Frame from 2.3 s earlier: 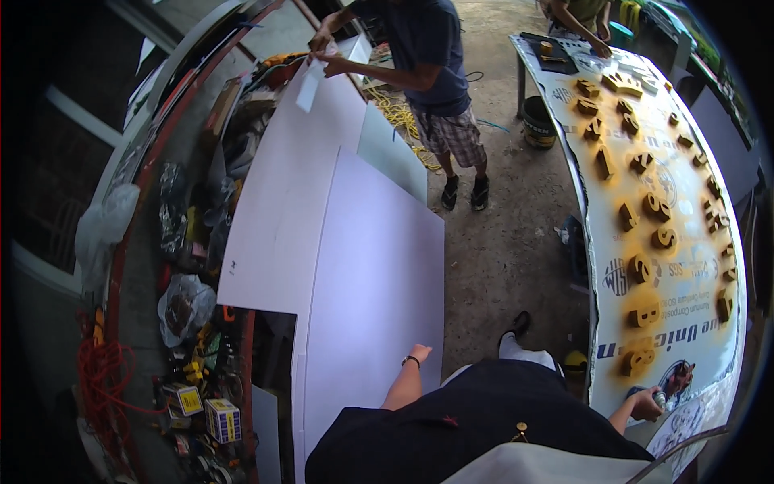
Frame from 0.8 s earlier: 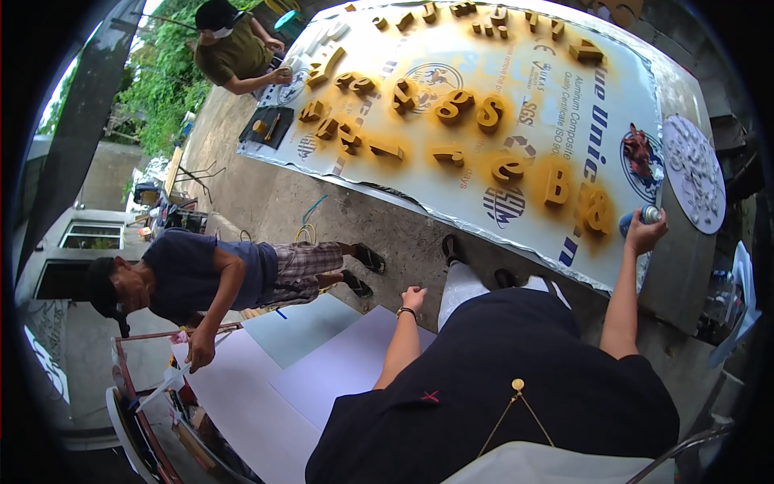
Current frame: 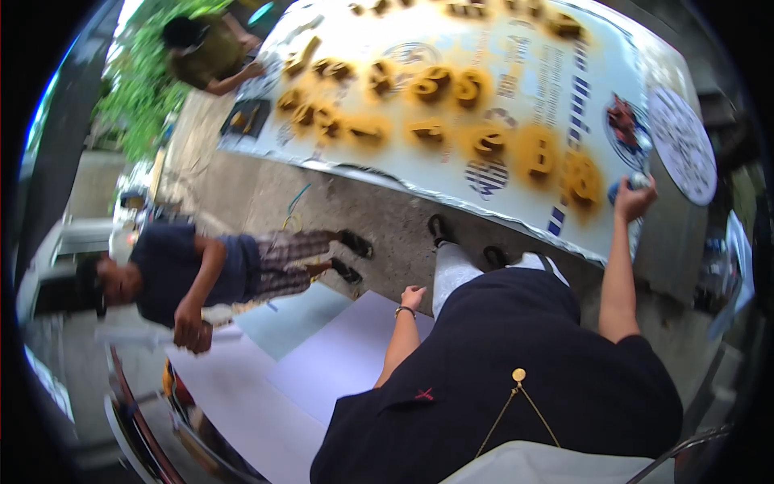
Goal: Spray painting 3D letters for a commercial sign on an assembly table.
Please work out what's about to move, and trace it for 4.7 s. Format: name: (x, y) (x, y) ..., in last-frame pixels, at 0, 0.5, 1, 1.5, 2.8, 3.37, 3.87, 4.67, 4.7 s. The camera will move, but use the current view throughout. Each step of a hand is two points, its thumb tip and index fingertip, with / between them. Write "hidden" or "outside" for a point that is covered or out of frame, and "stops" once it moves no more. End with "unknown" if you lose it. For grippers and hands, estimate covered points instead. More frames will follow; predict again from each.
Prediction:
left hand: (425, 288)/(418, 289) (426, 295)/(418, 296) (430, 304)/(430, 313) (428, 287)/(422, 288) (208, 176)/(183, 181) (226, 187)/(200, 183) (246, 209)/(223, 205) (264, 261)/(239, 270) (270, 267)/(245, 279)

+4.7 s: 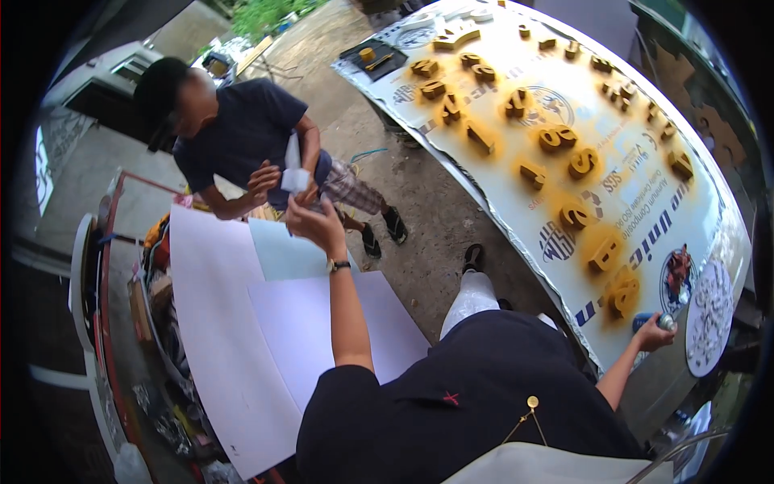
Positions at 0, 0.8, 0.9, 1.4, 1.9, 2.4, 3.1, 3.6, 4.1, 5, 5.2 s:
blue spray paint can: (654, 322) (656, 317) (657, 319) (656, 319) (656, 319) (655, 319) (656, 318) (658, 322) (679, 370) (652, 368) (651, 363)
left hand: (327, 196)/(297, 193) (432, 322)/(422, 315) (432, 313)/(423, 307) (441, 312)/(433, 303) (441, 314)/(433, 304) (441, 311)/(432, 302) (442, 309)/(434, 300) (441, 309)/(433, 300) (450, 292)/(446, 282) stops
right hand: (663, 311)/(676, 323) (662, 310)/(675, 321) (662, 310)/(675, 321) (663, 311)/(676, 322) (662, 311)/(675, 322) (662, 311)/(675, 322) (663, 310)/(676, 321) (664, 314)/(681, 327) (691, 378)/(700, 387) (667, 368)/(679, 387) (661, 361)/(673, 378)

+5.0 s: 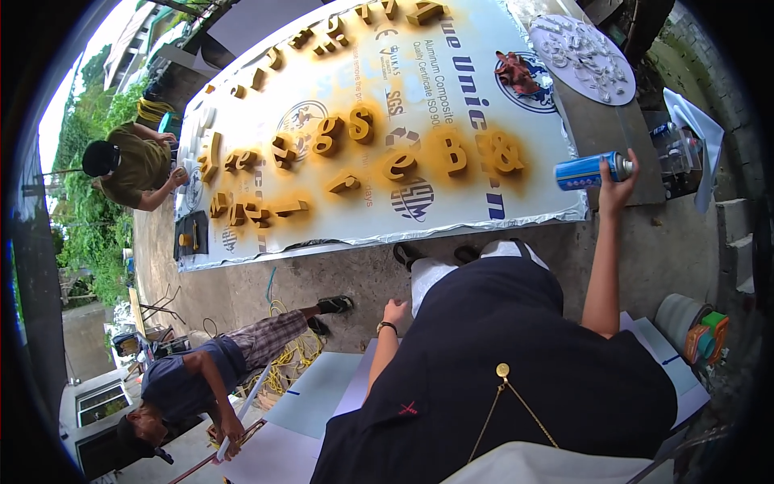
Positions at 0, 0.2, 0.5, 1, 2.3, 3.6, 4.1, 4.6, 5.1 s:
blue spray paint can: (593, 171) (587, 166) (570, 162) (562, 158) stops
left hand: (408, 300)/(399, 297) (411, 304)/(401, 302) (409, 297)/(402, 295) (419, 319)/(410, 319) (428, 305)/(421, 307) (422, 313)/(415, 312) (421, 314)/(416, 313) stops
right hand: (603, 153)/(632, 148) (592, 155)/(618, 148) (569, 150)/(596, 138) (558, 148)/(584, 138) (555, 140)/(579, 133) (556, 145)/(580, 137) stops

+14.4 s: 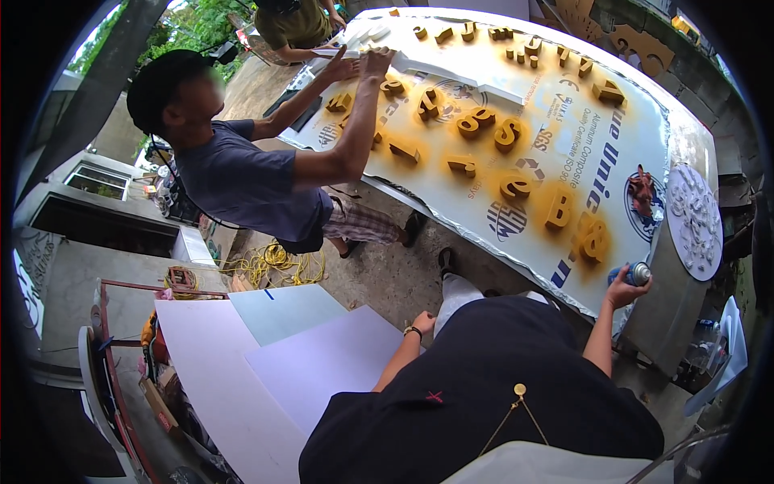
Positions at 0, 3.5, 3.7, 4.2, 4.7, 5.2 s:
blue spray paint can: (630, 275) hidden (633, 250) (639, 261) (635, 260) (631, 262)
left hand: (436, 317)/(431, 315) (490, 433)/(489, 434) (488, 428)/(485, 428) (481, 414)/(475, 413) (481, 433)/(475, 432) (482, 427)/(478, 426)

